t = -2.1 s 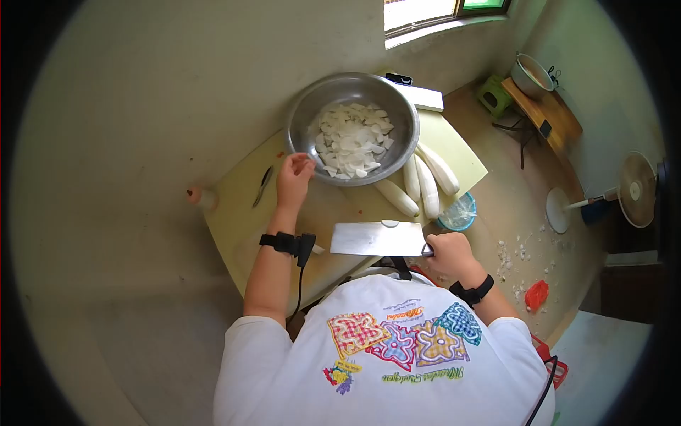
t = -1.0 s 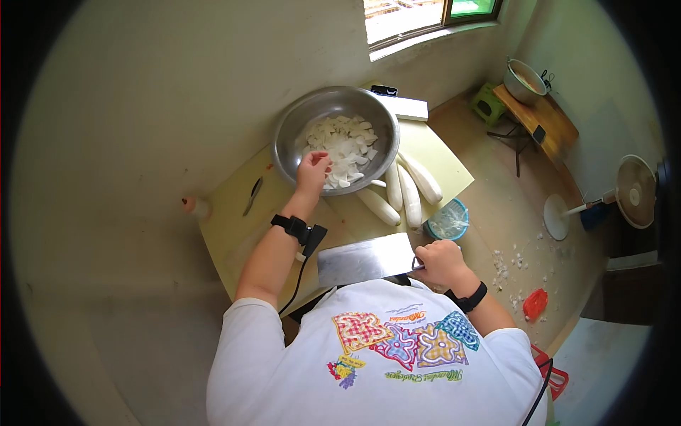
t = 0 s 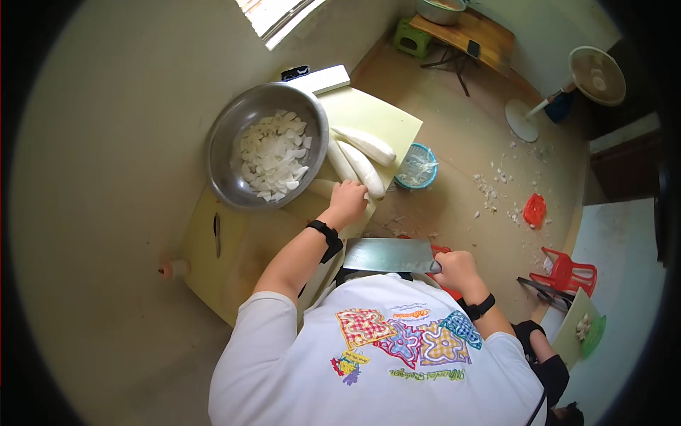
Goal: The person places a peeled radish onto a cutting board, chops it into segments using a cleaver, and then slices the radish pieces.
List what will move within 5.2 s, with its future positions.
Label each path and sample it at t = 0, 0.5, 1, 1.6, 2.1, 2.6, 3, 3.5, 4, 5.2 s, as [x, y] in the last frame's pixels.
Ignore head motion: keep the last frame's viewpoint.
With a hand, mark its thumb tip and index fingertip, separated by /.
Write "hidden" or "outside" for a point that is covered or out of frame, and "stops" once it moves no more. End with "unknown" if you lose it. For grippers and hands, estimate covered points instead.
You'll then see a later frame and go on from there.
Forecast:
steel cleaver: [392, 256] [419, 251] [414, 239] [410, 231] [408, 213] [420, 195] [419, 193] [405, 199] [332, 233] [291, 263]
left hand: [366, 203]/[366, 195] [365, 194]/[363, 190] [365, 200]/[363, 198] [350, 227]/[356, 211] [358, 223]/[355, 201] [364, 234]/[363, 232] [282, 151]/[273, 141] [256, 263]/[241, 263] [287, 282]/[280, 281] [284, 267]/[279, 264]
right hand: [434, 271]/[441, 267] [455, 275]/[462, 273] [457, 258]/[460, 256] [453, 250]/[458, 248] [451, 238]/[456, 236] [448, 229]/[461, 235] [445, 226]/[460, 232] [430, 228]/[447, 233] [372, 251]/[390, 250] [318, 272]/[334, 269]

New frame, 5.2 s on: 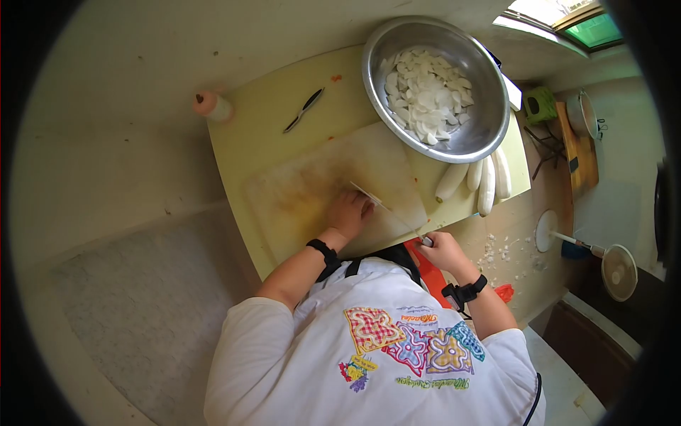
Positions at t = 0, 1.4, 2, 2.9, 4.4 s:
steel cleaver: [387, 211] [384, 208] [368, 196] [383, 195] [455, 254]
small white radish chunk: [371, 202] hidden hidden hidden [388, 211]
thin white radish slice: hidden [374, 194] [374, 194] [398, 185] hidden
left hand: [371, 206]/[367, 199] [370, 205]/[368, 192] [370, 204]/[368, 195] [363, 220]/[367, 214] [442, 121]/[427, 105]
right hand: [416, 244]/[426, 249] [416, 240]/[422, 244] [402, 227]/[407, 231] [422, 234]/[430, 234] [482, 281]/[491, 280]

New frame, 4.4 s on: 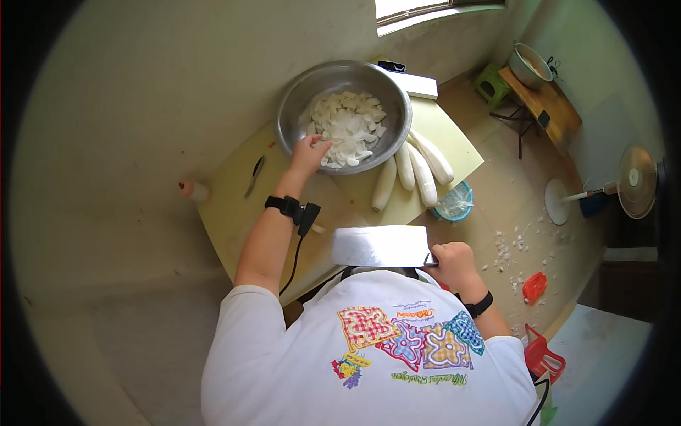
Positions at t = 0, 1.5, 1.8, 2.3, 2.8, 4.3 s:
steel cleaver: [383, 246] [323, 230] [320, 228] [321, 228] [318, 226] [302, 220]
left hand: [329, 142]/[319, 136] [316, 231]/[315, 233] [317, 231]/[315, 232] [318, 231]/[315, 233] [317, 230]/[314, 232] [305, 255]/[304, 255]
right hand: [429, 264]/[438, 260] [350, 241]/[369, 254] [348, 238]/[365, 250] [348, 238]/[366, 253] [346, 237]/[363, 253] [336, 238]/[350, 235]

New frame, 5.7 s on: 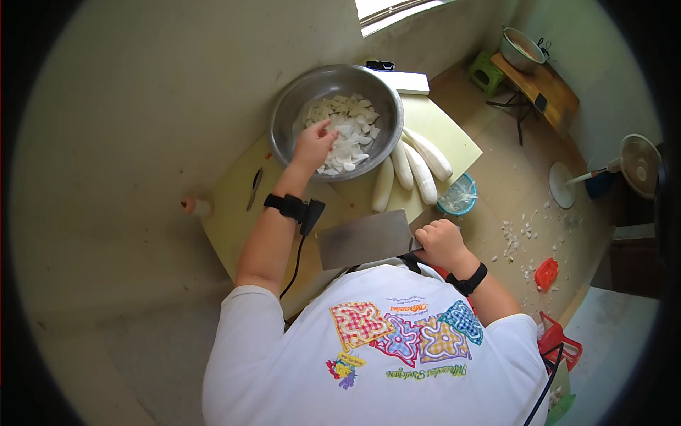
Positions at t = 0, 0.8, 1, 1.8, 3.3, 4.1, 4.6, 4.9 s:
steel cleaver: [368, 239] [340, 219] [328, 228] [312, 234] [295, 229] [296, 219] [312, 219] [330, 244]
left hand: [339, 135]/[338, 129] [307, 247]/[305, 243] [319, 242]/[319, 241] [322, 237]/[324, 247] [321, 236]/[327, 245] [320, 236]/[323, 242] [293, 256]/[303, 249] [330, 218]/[327, 200]
right hand: [418, 252]/[424, 242] [370, 244]/[385, 256] [358, 243]/[374, 257] [339, 243]/[359, 256] [317, 239]/[338, 249] [322, 224]/[340, 242] [344, 241]/[363, 239] [375, 252]/[383, 239]

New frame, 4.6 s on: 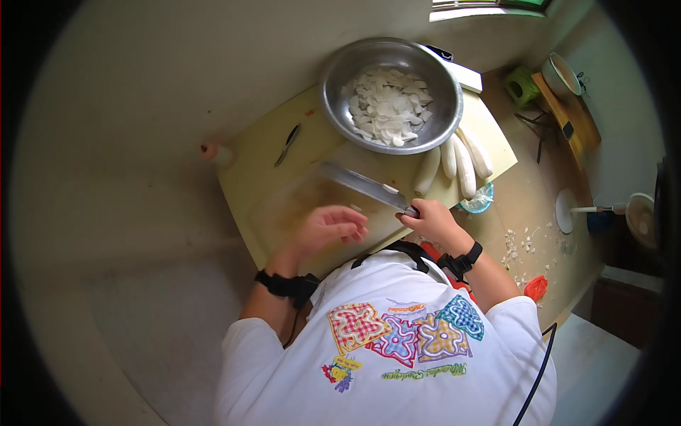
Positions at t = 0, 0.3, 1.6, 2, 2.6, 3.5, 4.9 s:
steel cleaver: [367, 187] [386, 218] [394, 203] [368, 206] [352, 205] [353, 204] [347, 193]
thin white radish slice: [390, 190] [408, 191] hidden hidden hidden hidden hidden
left hand: [355, 225]/[363, 219] [399, 191]/[394, 171] [336, 218]/[334, 218] [353, 212]/[353, 217] stops
right hand: [399, 217]/[416, 219] [429, 235]/[440, 223] [427, 234]/[439, 239] [403, 222]/[413, 240] [386, 222]/[399, 236] [384, 221]/[397, 235] [381, 215]/[393, 227]

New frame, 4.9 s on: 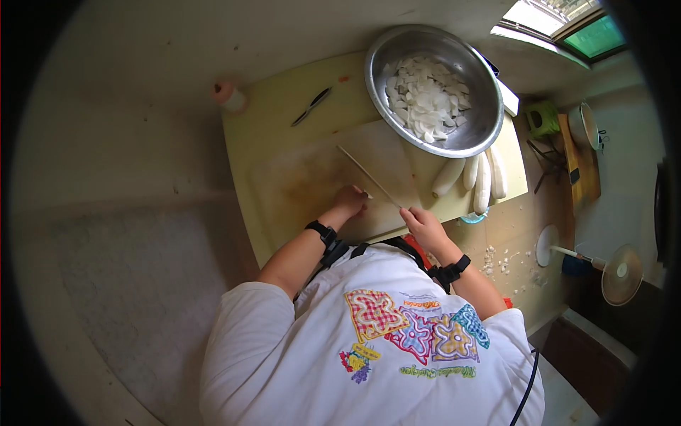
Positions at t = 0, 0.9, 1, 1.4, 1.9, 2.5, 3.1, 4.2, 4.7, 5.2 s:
steel cleaver: [371, 178] [402, 213] [409, 218] [426, 230] [430, 236] [432, 235] [406, 191] [390, 180] stops
small white radish chunk: [368, 195] [355, 165] [354, 144] hidden hidden hidden hidden hidden hidden hidden
half-moon white radish slice: hidden [419, 195] [425, 200] [441, 210] [443, 200] [388, 188] [370, 191] [386, 188] [386, 188] hidden
left hand: [367, 192]/[365, 203] [352, 165]/[351, 171] [353, 143]/[350, 148] [447, 175]/[447, 155] [442, 208]/[437, 201] [385, 189]/[385, 185] [371, 191]/[369, 189] [385, 185]/[383, 191] stops
right hand: [402, 211]/[408, 225] [431, 249]/[452, 249] [438, 253]/[458, 252] [451, 263]/[470, 258] [455, 265]/[475, 259] [452, 269]/[468, 270] [435, 220]/[441, 237] [420, 205]/[430, 224] [418, 204]/[426, 224] [414, 203]/[423, 222]

